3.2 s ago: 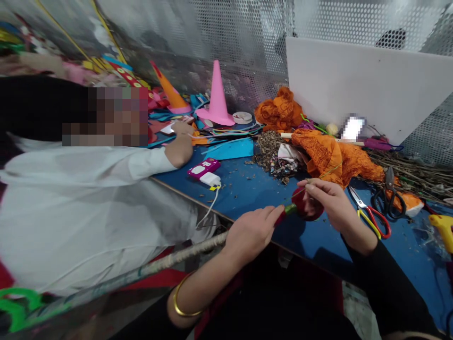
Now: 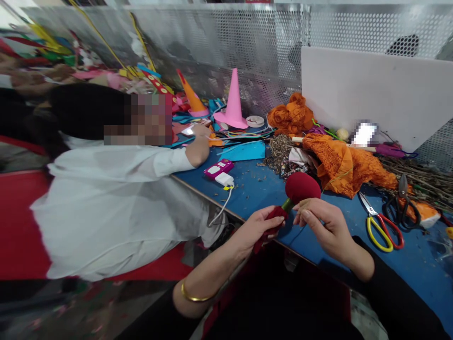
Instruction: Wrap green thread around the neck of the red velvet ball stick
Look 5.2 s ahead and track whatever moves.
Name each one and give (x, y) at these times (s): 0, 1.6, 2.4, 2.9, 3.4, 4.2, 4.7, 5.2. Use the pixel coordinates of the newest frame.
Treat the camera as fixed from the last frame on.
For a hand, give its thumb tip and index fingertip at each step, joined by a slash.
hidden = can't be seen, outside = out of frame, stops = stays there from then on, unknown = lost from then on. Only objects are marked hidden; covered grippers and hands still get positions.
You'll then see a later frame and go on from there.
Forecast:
red velvet ball stick: (302, 188) hidden (226, 247) (226, 243) (311, 222) (291, 178) (291, 177) (308, 187)
green thread: (288, 206) (300, 211) hidden hidden (290, 225) (278, 198) (278, 197) (292, 205)
right hand: (304, 212)/(300, 231) (298, 217)/(298, 232) (300, 204)/(298, 216) (299, 206)/(302, 220) (333, 178)/(332, 189) (292, 215)/(290, 221) (288, 214)/(289, 226) (299, 204)/(299, 222)

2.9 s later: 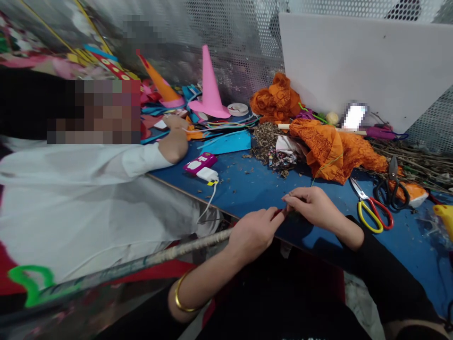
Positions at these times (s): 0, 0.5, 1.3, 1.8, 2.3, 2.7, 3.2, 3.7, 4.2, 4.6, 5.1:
red velvet ball stick: (211, 241) (301, 212) (275, 168) (275, 167) (296, 177) (297, 173) (302, 170) (302, 169) (302, 169) (297, 173) (294, 177)
green thread: hidden (279, 216) (261, 190) (263, 189) (276, 197) (278, 192) (287, 186) (288, 185) (286, 186) (282, 190) (280, 193)
left hand: (274, 223)/(285, 212) (270, 229)/(275, 215) (258, 205)/(259, 205) (260, 206)/(260, 204) (286, 209)/(286, 205) (286, 203)/(284, 200) (288, 204)/(282, 195) (266, 192)/(273, 185) (299, 203)/(295, 203) (292, 212)/(290, 218) (286, 208)/(280, 210)
right hand: (287, 197)/(290, 211) (322, 165)/(322, 176) (277, 207)/(277, 214) (275, 206)/(277, 218) (284, 195)/(286, 213) (290, 192)/(288, 207) (284, 190)/(288, 191) (284, 189)/(286, 187) (285, 190)/(286, 188) (281, 194)/(283, 195) (280, 195)/(285, 197)

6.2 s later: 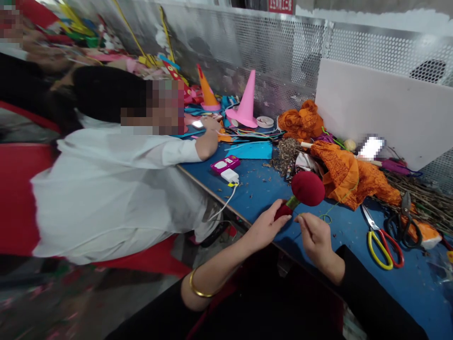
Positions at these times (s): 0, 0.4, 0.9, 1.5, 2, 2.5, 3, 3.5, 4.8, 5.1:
red velvet ball stick: (307, 189) (310, 199) (207, 253) (223, 246) (227, 248) (316, 227) (318, 197) (314, 195) (318, 202) (318, 202)
green thread: (292, 203) (296, 210) (304, 222) (312, 236) (305, 232) (298, 229) (294, 209) (294, 206) (304, 220) (308, 221)
left hand: (291, 215)/(289, 208) (289, 220)/(285, 220) (298, 234)/(296, 231) (293, 237)/(293, 236) (289, 238)/(296, 234) (285, 238)/(287, 230) (295, 224)/(289, 216) (294, 220)/(287, 216) (293, 229)/(289, 230) (294, 230)/(290, 227)
right hand: (299, 220)/(293, 229) (298, 232)/(288, 240) (309, 224)/(304, 233) (305, 213)/(298, 221) (302, 214)/(299, 223) (338, 197)/(338, 209) (299, 225)/(293, 213) (305, 241)/(294, 251) (309, 215)/(304, 232) (314, 218)/(310, 232)

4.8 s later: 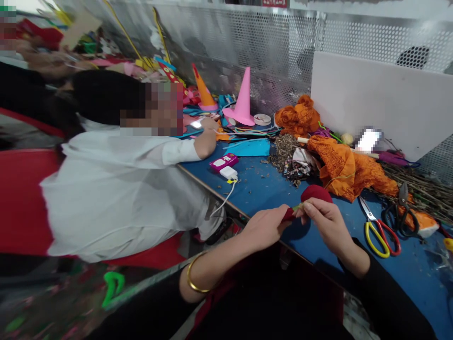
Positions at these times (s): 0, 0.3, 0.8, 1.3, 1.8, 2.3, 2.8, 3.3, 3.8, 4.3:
red velvet ball stick: (314, 195) (314, 194) (219, 239) (222, 239) (220, 233) (304, 191) (321, 224) (312, 182) (317, 188) (316, 190)
green thread: (297, 210) (301, 210) (308, 228) (307, 229) (303, 223) (287, 198) (293, 225) (289, 196) (297, 202) (298, 202)
left hand: (290, 221)/(286, 221) (291, 222)/(287, 219) (287, 232)/(290, 231) (285, 236)/(295, 228) (280, 229)/(290, 222) (271, 210)/(276, 199) (285, 237)/(287, 225) (286, 215)/(283, 204) (298, 221)/(292, 216) (294, 217)/(294, 209)
right hand: (302, 204)/(298, 221) (307, 207)/(304, 221) (299, 207)/(294, 210) (296, 207)/(293, 215) (297, 211)/(295, 220) (313, 224)/(315, 234) (336, 182)/(333, 191) (290, 216)/(288, 222) (307, 211)/(301, 230) (300, 212)/(299, 231)

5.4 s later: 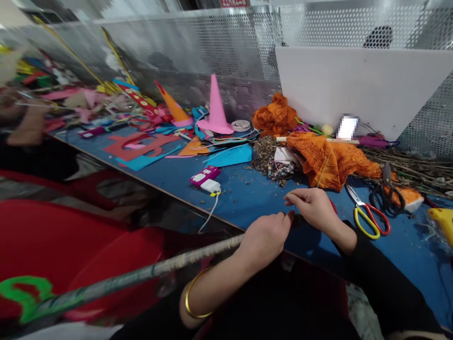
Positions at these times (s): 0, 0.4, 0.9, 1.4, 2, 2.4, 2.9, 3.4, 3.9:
red velvet ball stick: (216, 248) (219, 250) (210, 242) (285, 184) (294, 179) (287, 174) (297, 184) (300, 187) (208, 255)
green thread: hidden hidden (292, 211) (267, 195) (274, 197) (265, 193) (274, 203) (277, 203) hidden
left hand: (280, 226)/(287, 222) (283, 229)/(294, 220) (274, 222)/(283, 214) (252, 210)/(259, 197) (269, 216)/(268, 204) (268, 212)/(266, 203) (274, 220)/(275, 218) (280, 220)/(279, 214) (283, 221)/(286, 219)
right hand: (288, 196)/(283, 204) (289, 199)/(287, 209) (291, 201)/(292, 213) (315, 195)/(320, 203) (285, 206)/(281, 195) (275, 223)/(271, 229) (283, 209)/(284, 232) (281, 210)/(283, 233) (279, 204)/(280, 221)

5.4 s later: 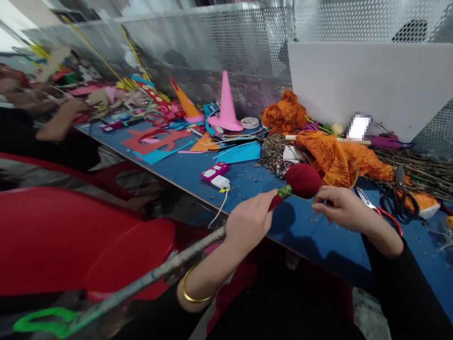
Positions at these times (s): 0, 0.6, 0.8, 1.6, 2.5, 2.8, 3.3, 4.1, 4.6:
red velvet ball stick: (303, 180) (307, 186) (302, 181) (306, 185) (309, 174) (311, 173) (310, 175) (304, 181) (305, 182)
green thread: (285, 192) (285, 202) (281, 199) (287, 203) (292, 193) (296, 190) (294, 192) (288, 198) (288, 199)
left hand: (270, 206)/(276, 192) (282, 222)/(280, 210) (279, 216)/(275, 205) (290, 219)/(288, 217) (296, 212)/(290, 203) (282, 222)/(290, 209) (305, 206)/(301, 202) (287, 202)/(291, 214) (293, 213)/(289, 217)
right hand: (312, 207)/(317, 218) (311, 190)/(306, 185) (286, 209)/(283, 204) (292, 204)/(297, 225) (292, 196)/(296, 196) (295, 193)/(296, 191) (295, 195)/(297, 193) (291, 200)/(297, 205) (291, 200)/(299, 205)

